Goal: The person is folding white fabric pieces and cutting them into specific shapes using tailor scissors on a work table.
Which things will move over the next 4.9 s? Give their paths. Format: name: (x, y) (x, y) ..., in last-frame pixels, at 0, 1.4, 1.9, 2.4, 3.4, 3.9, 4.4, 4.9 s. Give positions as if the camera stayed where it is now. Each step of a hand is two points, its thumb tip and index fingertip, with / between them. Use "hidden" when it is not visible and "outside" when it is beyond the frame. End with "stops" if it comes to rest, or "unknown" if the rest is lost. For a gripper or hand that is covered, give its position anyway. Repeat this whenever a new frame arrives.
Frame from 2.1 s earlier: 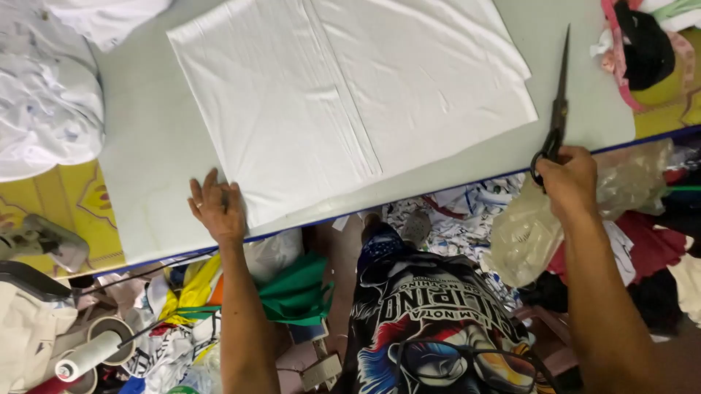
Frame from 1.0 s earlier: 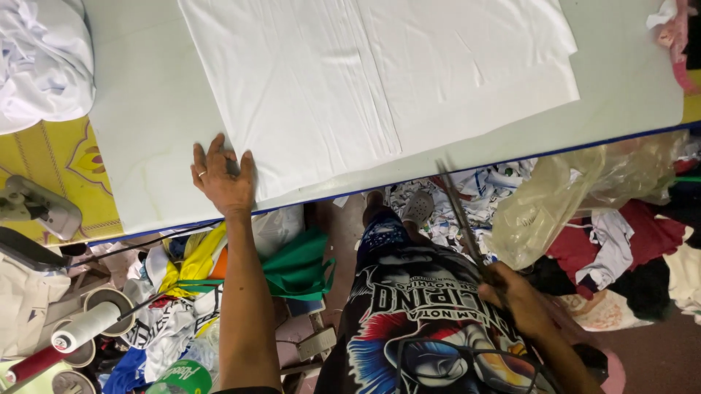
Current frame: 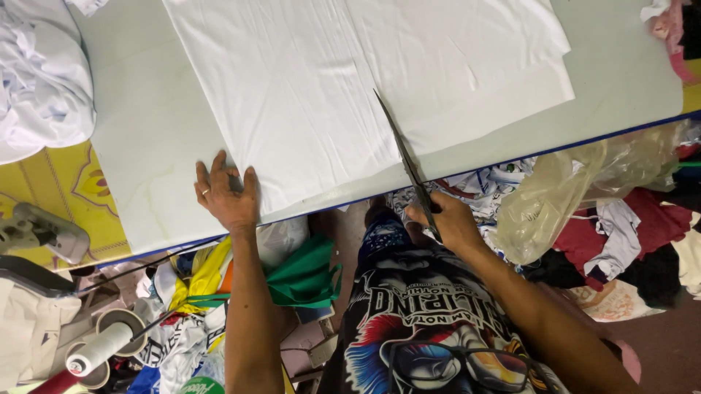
black tailor scissors: (410, 166) (374, 92) (360, 55) (340, 6) outside outside outside outside
white fabric panel: (460, 60) (460, 60) (460, 60) (460, 60) (460, 60) (460, 60) (448, 29) (422, 42)
left hand: (251, 170)/(238, 179) (250, 167)/(239, 174) (247, 164)/(237, 171) (247, 164)/(238, 172) (248, 164)/(239, 172) (248, 167)/(240, 150) (233, 180)/(226, 167) (400, 114)/(395, 103)
right hand: (400, 205)/(422, 216) (373, 138)/(395, 158) (366, 106)/(385, 122) (343, 54)/(368, 83) (317, 5)/(352, 25) outside (438, 27)/(465, 32) (551, 50)/(560, 50)

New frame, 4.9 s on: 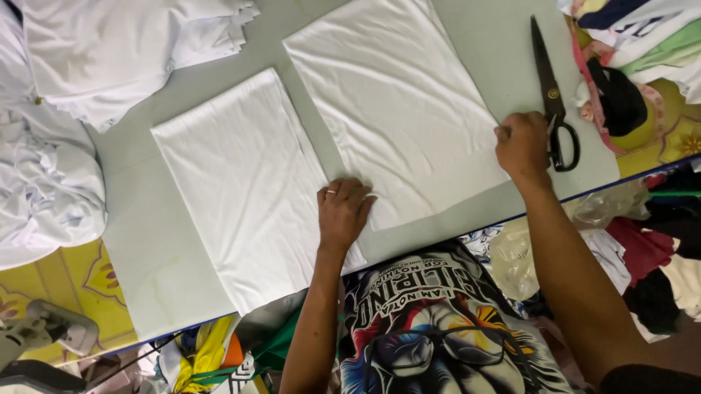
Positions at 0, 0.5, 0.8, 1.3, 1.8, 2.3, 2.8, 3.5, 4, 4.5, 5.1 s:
folded white fabric rectangle: (248, 186) (248, 186) (248, 186) (248, 186) (248, 186) (248, 186) (246, 112) (101, 20) hidden hidden hidden
white fabric panel: (394, 109) (401, 104) (406, 113) (416, 151) (280, 166) (269, 199) (286, 197) (184, 11) (147, 69) stops
long white fabric piece: hidden hidden hidden hidden hidden hidden hidden hidden outside outside (296, 160)
left hand: (374, 197)/(368, 188) (362, 193)/(363, 189) (383, 218)/(373, 203) (369, 235)/(357, 226) (102, 254)/(81, 254) (229, 286)/(217, 272) (249, 129)/(222, 102) outside unknown
right hand: (499, 129)/(506, 129) (524, 104)/(528, 102) (529, 152)/(526, 146) (515, 191)/(517, 164) (366, 125)/(363, 96) (333, 250)/(339, 219) (335, 240)/(338, 226) (295, 22)/outside outside outside (364, 155)/(360, 147)

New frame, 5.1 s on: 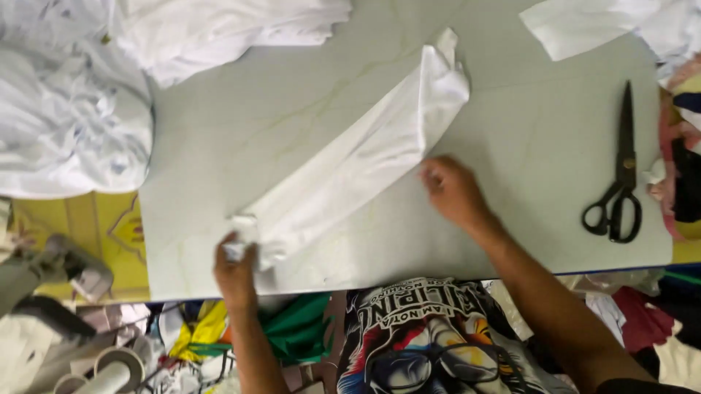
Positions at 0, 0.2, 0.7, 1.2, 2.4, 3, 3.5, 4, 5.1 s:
long white fabric piece: (356, 164) (316, 185) (336, 198) (289, 256) (422, 123) (424, 126) (436, 170) (437, 167) (600, 89)
left hand: (251, 246)/(232, 233) (221, 251)/(194, 250) (204, 270)/(178, 269) (131, 274)/(95, 280) (314, 219)/(320, 216) (376, 242)/(372, 239) (423, 160)/(443, 151) (413, 159)/(424, 158) unknown
right hand: (424, 176)/(422, 167) (407, 140)/(433, 109) (510, 188)/(511, 173) (459, 248)/(451, 238) (551, 17)/outside (402, 197)/(405, 202) (452, 231)/(454, 230) (429, 240)/(434, 242) (667, 225)/(666, 215)

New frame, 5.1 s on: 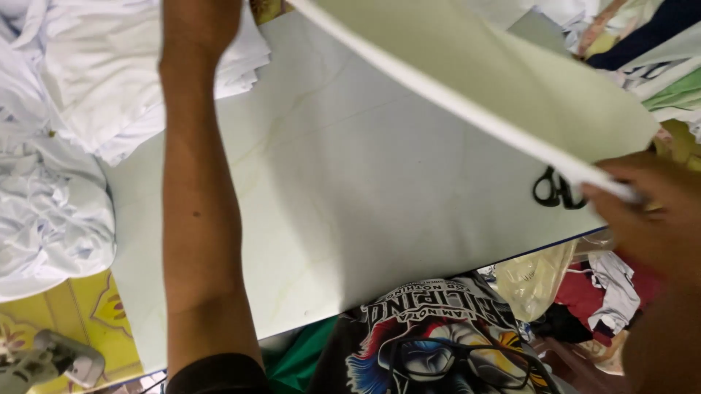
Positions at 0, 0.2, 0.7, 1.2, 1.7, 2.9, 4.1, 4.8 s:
black tailor scissors: (556, 188) (556, 188) (556, 188) (556, 188) (583, 158) (477, 287) (442, 208) (461, 99)
long white fabric piece: (482, 82) (401, 99) (342, 127) (348, 145) (350, 151) (339, 149) (352, 153) (368, 183)
right hand: (584, 190)/(582, 180) (444, 230)/(434, 210) (510, 173)/(518, 167) (475, 211)/(474, 208) (549, 188)/(562, 187) (524, 310)/(473, 315) (482, 236)/(445, 259) (488, 118)/(456, 146)

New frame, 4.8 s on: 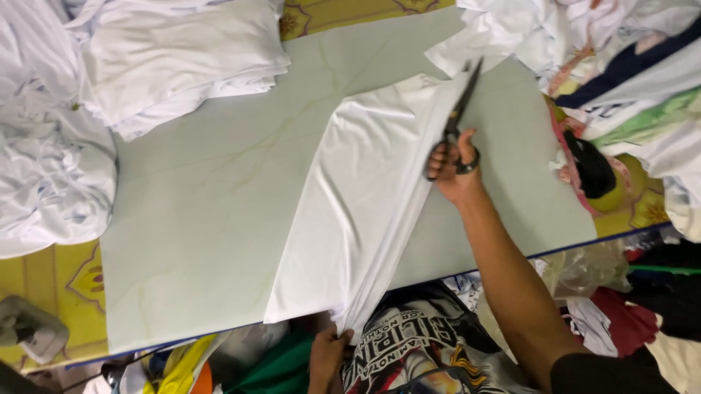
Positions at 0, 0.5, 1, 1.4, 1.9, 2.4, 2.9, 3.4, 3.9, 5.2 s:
black tailor scissors: (452, 126) (534, 123) stops
long white fabric piece: (361, 197) (374, 189) (357, 202) (338, 192) (353, 24) (345, 8) stops
narrow white fabric strip: (471, 44) (471, 44) (471, 44) (471, 44) (471, 44) (490, 36) (427, 123) (381, 238) (346, 215) (353, 150)
left hand: (351, 332)/(349, 342) (361, 305)/(310, 269) (251, 304)/(253, 281) (228, 218)/(232, 198) unknown
right hand: (473, 128)/(445, 153) (481, 155)/(475, 123) (441, 167)/(436, 164) (459, 170)/(447, 161) (387, 15)/outside (522, 15)/(559, 11) (445, 172)/(434, 158) (455, 267)/(445, 249) (434, 251)/(430, 245) (475, 219)/(479, 217)

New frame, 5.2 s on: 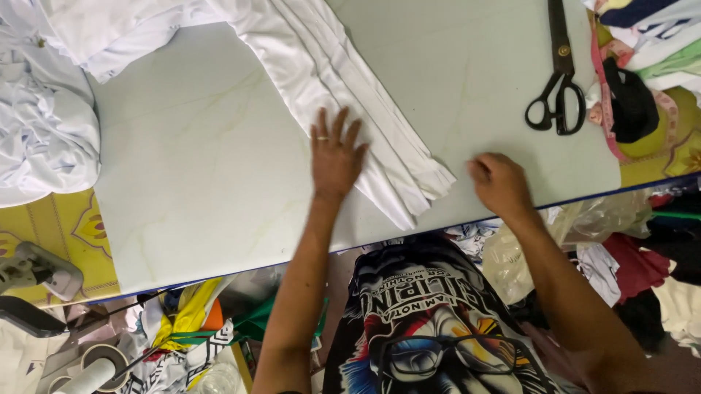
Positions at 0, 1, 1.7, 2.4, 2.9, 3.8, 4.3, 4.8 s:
black tailor scissors: (562, 55) (535, 143) (460, 309) (446, 277) (418, 226) (450, 56) (540, 98) (549, 89)
narrow white fabric strip: (334, 93) (338, 113) (340, 116) (338, 120) (339, 120) (377, 140) (367, 16) outside
left hand: (373, 155)/(363, 121) (422, 218)/(418, 217) (421, 216)/(417, 217) (417, 214)/(433, 228) (397, 260)/(396, 259) (369, 267)/(353, 263) unknown
right hand: (469, 172)/(474, 168) (515, 189)/(533, 178) (488, 331)/(463, 334) (491, 308)/(451, 311) (458, 245)/(427, 261) (466, 70)/(448, 100) (538, 151)/(541, 121) outside

